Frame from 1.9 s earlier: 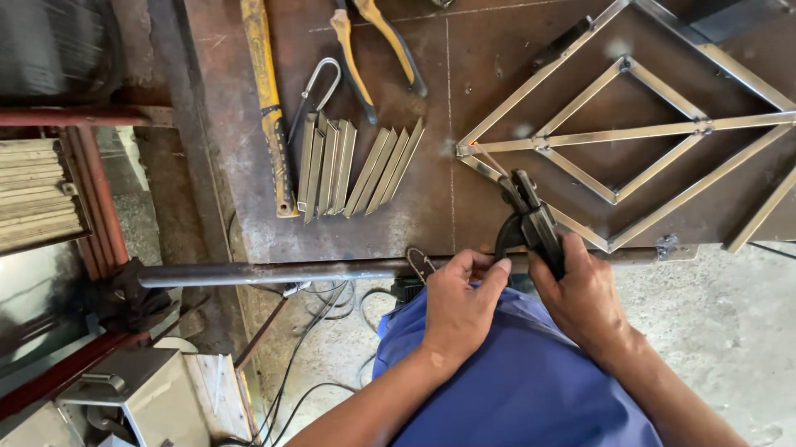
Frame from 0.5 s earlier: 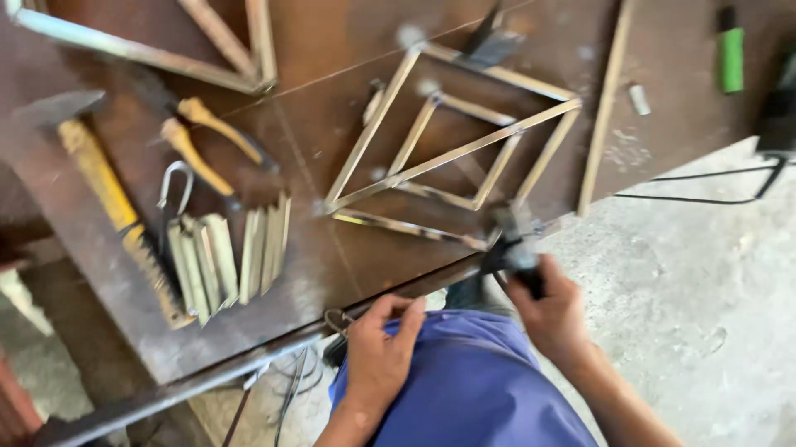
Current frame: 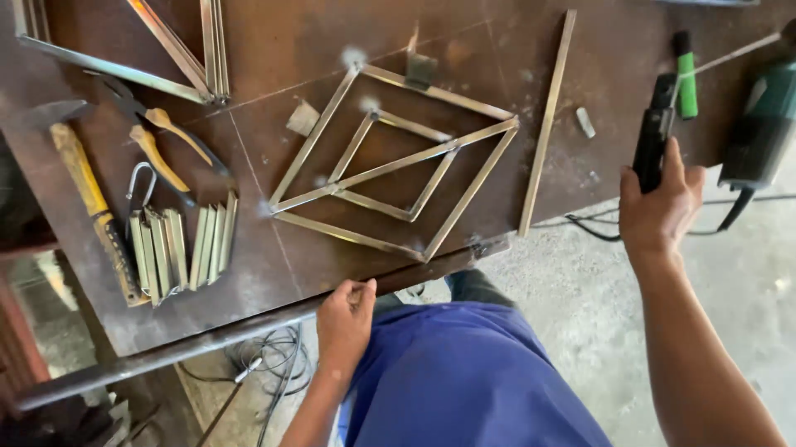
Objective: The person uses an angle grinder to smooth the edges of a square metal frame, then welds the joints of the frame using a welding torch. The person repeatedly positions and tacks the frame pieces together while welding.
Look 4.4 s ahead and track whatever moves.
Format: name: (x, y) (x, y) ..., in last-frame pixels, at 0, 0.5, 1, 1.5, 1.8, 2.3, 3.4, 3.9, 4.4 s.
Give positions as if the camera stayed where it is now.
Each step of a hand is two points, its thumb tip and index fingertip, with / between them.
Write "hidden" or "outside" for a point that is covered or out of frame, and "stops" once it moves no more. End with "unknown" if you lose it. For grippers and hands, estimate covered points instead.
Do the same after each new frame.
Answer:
black welding electrode holder: (654, 133) (632, 117) (621, 120) (621, 120) (621, 120) (621, 120) (621, 120) hidden hidden
long straight metal bar: (547, 122) (533, 118) (554, 128) (241, 207) (243, 162) (232, 139) (236, 178) (260, 194) (263, 194)
left hand: (374, 288)/(367, 296) (528, 211)/(506, 211) (528, 228)/(523, 225) (276, 286)/(264, 285) (258, 227)/(250, 237) (258, 215)/(248, 231) (274, 249)/(265, 257) (282, 240)/(268, 228) (281, 238)/(272, 233)
right hand: (629, 179)/(669, 139) (623, 155)/(652, 123) (623, 203)/(634, 181) (531, 202)/(534, 177) (447, 222)/(448, 199) (449, 241)/(453, 223) (439, 201)/(436, 201) (443, 205)/(434, 192) (448, 216)/(452, 211)

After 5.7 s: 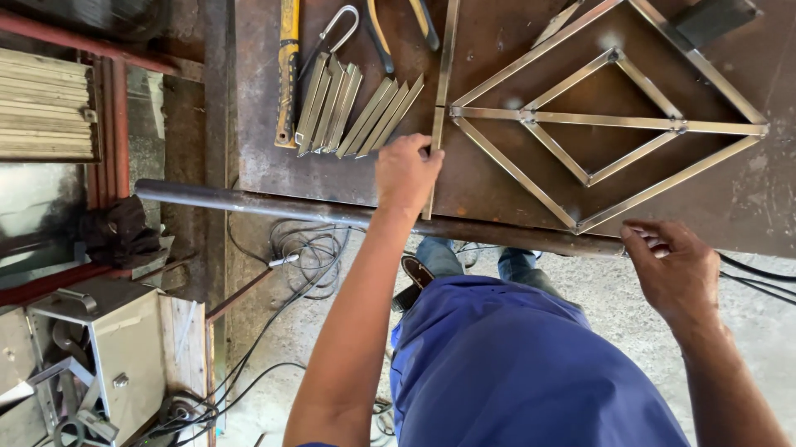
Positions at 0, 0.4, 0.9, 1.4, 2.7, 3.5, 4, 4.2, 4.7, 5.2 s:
left hand: (438, 156)/(430, 145) (448, 158)/(439, 146) (445, 157)/(437, 139) (441, 163)/(433, 144) (430, 150)/(424, 146) (439, 155)/(436, 149) (461, 159)/(449, 170) (510, 177)/(487, 209) (514, 179)/(502, 194) (518, 174)/(509, 188)
right hand: (628, 236)/(630, 227) (616, 236)/(619, 226) (614, 236)/(615, 227) (622, 232)/(625, 226) (619, 209)/(617, 223) (625, 209)/(622, 220) (623, 211)/(620, 228) (619, 208)/(613, 227) (609, 215)/(609, 228) (608, 206)/(613, 219)

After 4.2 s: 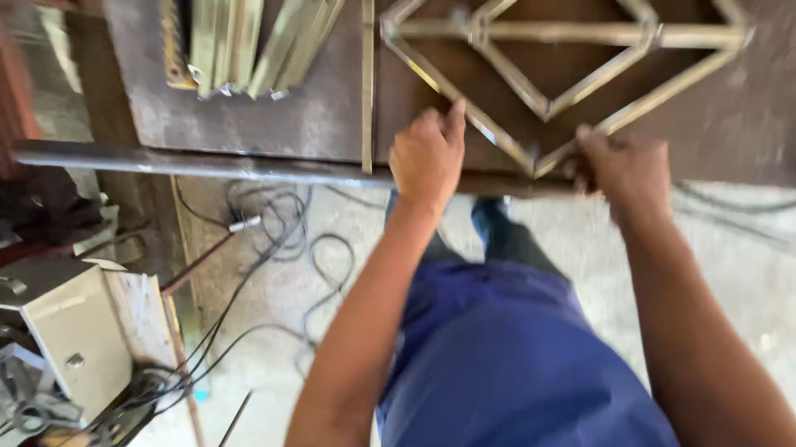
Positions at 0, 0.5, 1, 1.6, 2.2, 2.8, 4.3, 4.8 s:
diamond-shaped metal frame: (562, 32) (557, 50) (559, 43) (561, 42) (568, 47) (551, 40) stops
left hand: (462, 109)/(442, 149) (472, 113)/(462, 133) (475, 107)/(469, 125) (471, 107)/(464, 136) (474, 108)/(472, 139) (399, 99)/(373, 91) (365, 94)/(363, 92) (389, 111)/(375, 97)

